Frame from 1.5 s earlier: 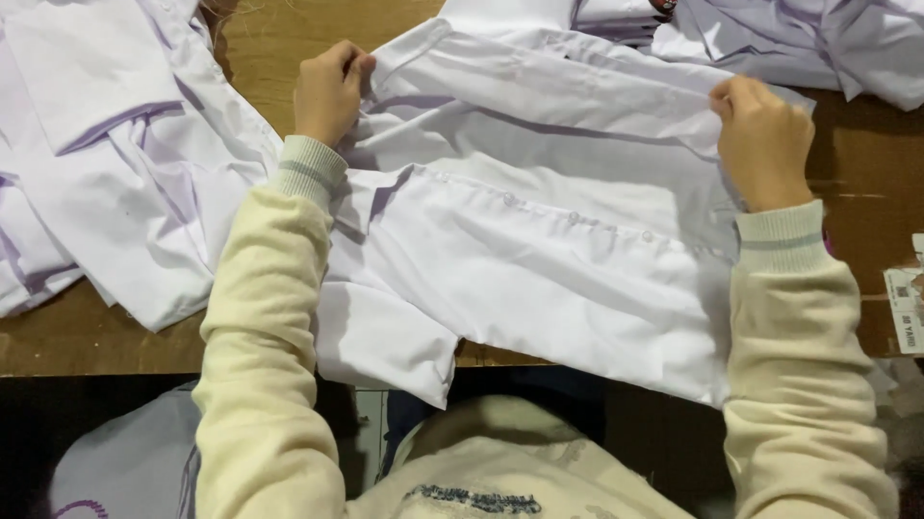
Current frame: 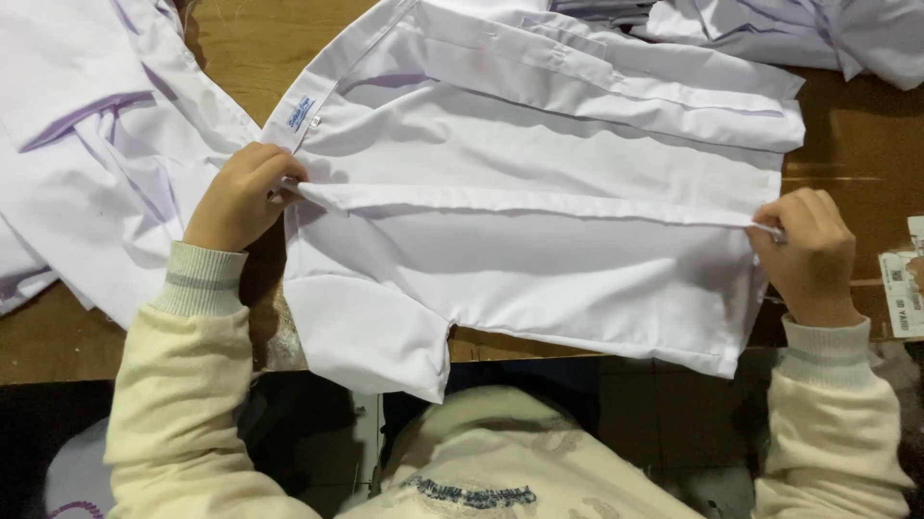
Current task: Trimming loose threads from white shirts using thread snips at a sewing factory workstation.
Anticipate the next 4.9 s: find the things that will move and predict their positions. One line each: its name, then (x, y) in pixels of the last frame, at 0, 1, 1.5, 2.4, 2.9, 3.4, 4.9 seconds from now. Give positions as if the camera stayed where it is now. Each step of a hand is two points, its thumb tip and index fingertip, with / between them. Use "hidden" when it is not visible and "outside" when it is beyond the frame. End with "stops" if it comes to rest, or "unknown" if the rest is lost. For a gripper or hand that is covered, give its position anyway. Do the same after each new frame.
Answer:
black and magenta thread snips: (814, 242) (814, 242) (814, 242) (816, 253) (824, 234) (618, 172) hidden
left hand: (288, 184)/(296, 183) (278, 195)/(271, 222) (302, 213)/(280, 213) (315, 202)/(309, 207) (307, 173)/(300, 184) (240, 83)/(236, 98) (311, 271)/(314, 260)
right hand: (760, 210)/(766, 224) (754, 281)/(742, 296) (758, 326)/(734, 346) (799, 238)/(802, 238) (805, 227)/(830, 201) (620, 175)/(618, 168) unknown

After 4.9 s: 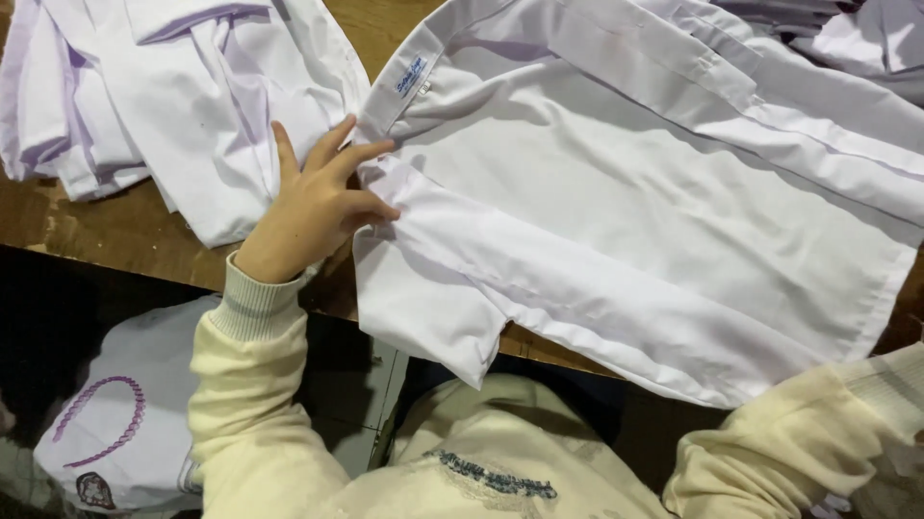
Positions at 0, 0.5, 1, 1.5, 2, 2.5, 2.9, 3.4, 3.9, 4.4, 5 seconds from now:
white shirt with black crest and red patch: (628, 199) (628, 199) (628, 199) (628, 199) (623, 197) (623, 190) (611, 214) (613, 215) (616, 216) (608, 218) (608, 221)
left hand: (383, 228)/(388, 217) (369, 229)/(376, 230) (367, 190)/(384, 173) (365, 176)/(374, 176) (429, 36)/outside (389, 37)/(397, 26) (369, 73)/(388, 66) outside outside/(514, 2) (554, 41)/outside (597, 108)/(575, 80)

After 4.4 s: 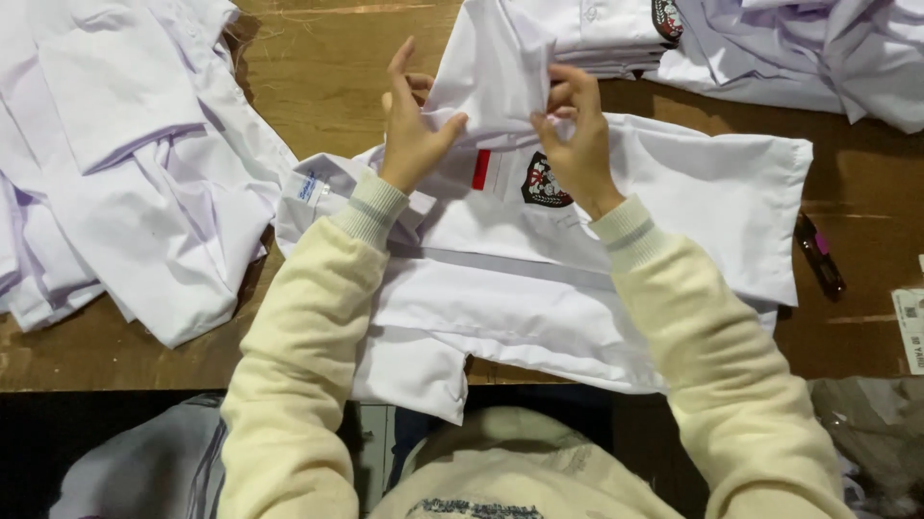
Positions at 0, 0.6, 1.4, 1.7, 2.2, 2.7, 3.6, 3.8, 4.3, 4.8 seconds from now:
left hand: (458, 115)/(411, 43) (505, 161)/(482, 143) (466, 151)/(453, 141) (469, 153)/(449, 144) (509, 197)/(476, 129) (505, 186)/(480, 119) (530, 191)/(518, 157) (528, 176)/(509, 168) (517, 173)/(501, 174) (509, 173)/(498, 172)
right hand: (531, 113)/(551, 71) (515, 178)/(517, 191) (545, 158)/(538, 158) (552, 154)/(545, 153) (531, 172)/(564, 141) (518, 187)/(513, 163) (522, 177)/(525, 170) (525, 175)/(526, 164) (817, 262)/(860, 237) (836, 278)/(850, 274)

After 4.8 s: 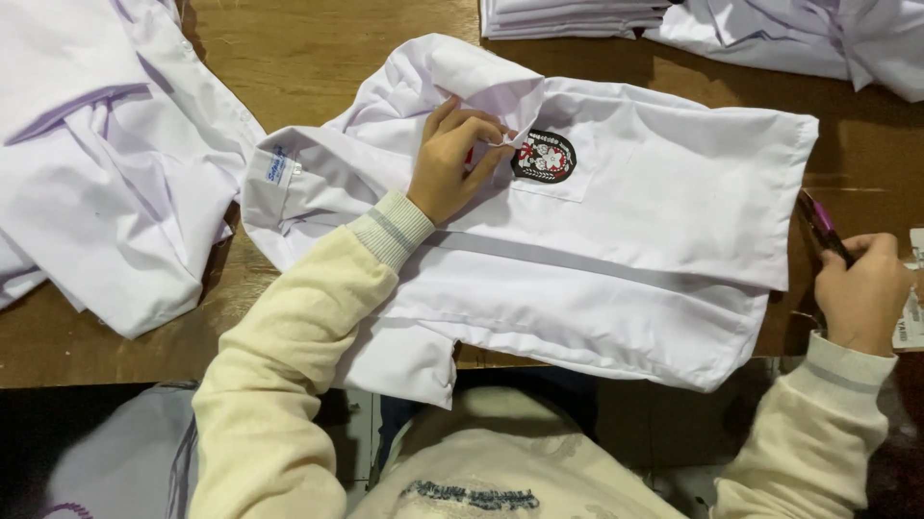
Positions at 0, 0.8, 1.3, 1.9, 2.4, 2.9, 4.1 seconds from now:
black and magenta thread snips: (826, 232) (589, 127) (555, 142) (551, 161) (549, 164) (550, 164) (592, 135)
left hand: (507, 146)/(494, 144) (512, 145)/(494, 148) (508, 139)/(505, 148) (513, 145)/(510, 151) (515, 146)/(515, 152) (517, 150)/(515, 154) (513, 148)/(509, 157)
right hand: (833, 255)/(848, 252) (623, 126)/(561, 122) (559, 158)/(551, 124) (546, 161)/(547, 155) (541, 165)/(542, 161) (538, 165)/(540, 163) (600, 145)/(574, 140)

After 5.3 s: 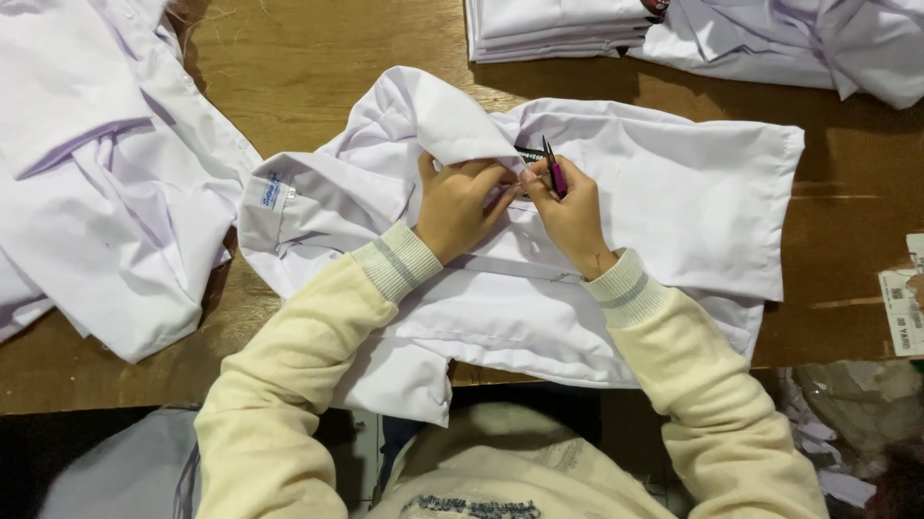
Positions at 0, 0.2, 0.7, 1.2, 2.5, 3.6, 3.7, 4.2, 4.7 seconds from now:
black and magenta thread snips: (554, 172) (557, 171) (563, 167) (572, 157) (649, 130) (817, 236) stops
left hand: (517, 187)/(508, 181) (512, 184)/(508, 184) (494, 224)/(495, 229) (278, 451)/(309, 433) (460, 167)/(469, 141) (432, 173)/(441, 110) (433, 170)/(442, 110) (443, 161)/(442, 113) (433, 175)/(441, 115)
right hand: (524, 173)/(526, 177) (527, 172)/(529, 177) (534, 168)/(537, 173) (541, 161)/(546, 172) (626, 124)/(630, 117) (628, 187)/(614, 174) (623, 179)/(615, 172) (638, 149)/(647, 151) outside

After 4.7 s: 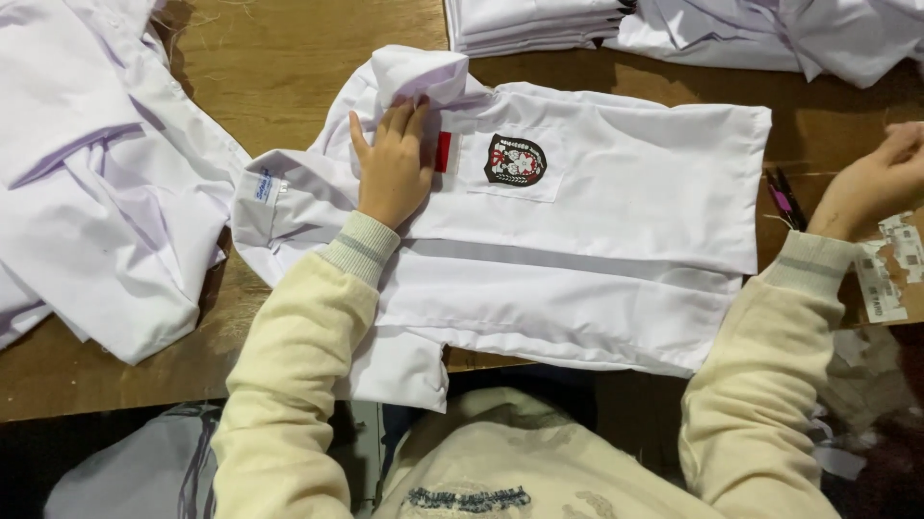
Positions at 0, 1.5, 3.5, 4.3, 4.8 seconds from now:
white shirt with black crest and red patch: (505, 239) (504, 241) (526, 161) (508, 175) (503, 188)
left hand: (419, 163)/(424, 103) (415, 155)/(441, 125) outside (284, 174)/(301, 133) (225, 210)/(233, 204)
right hand: (921, 128)/(892, 134) (898, 144)/(879, 151) outside (639, 220)/(629, 191) (679, 275)/(671, 267)

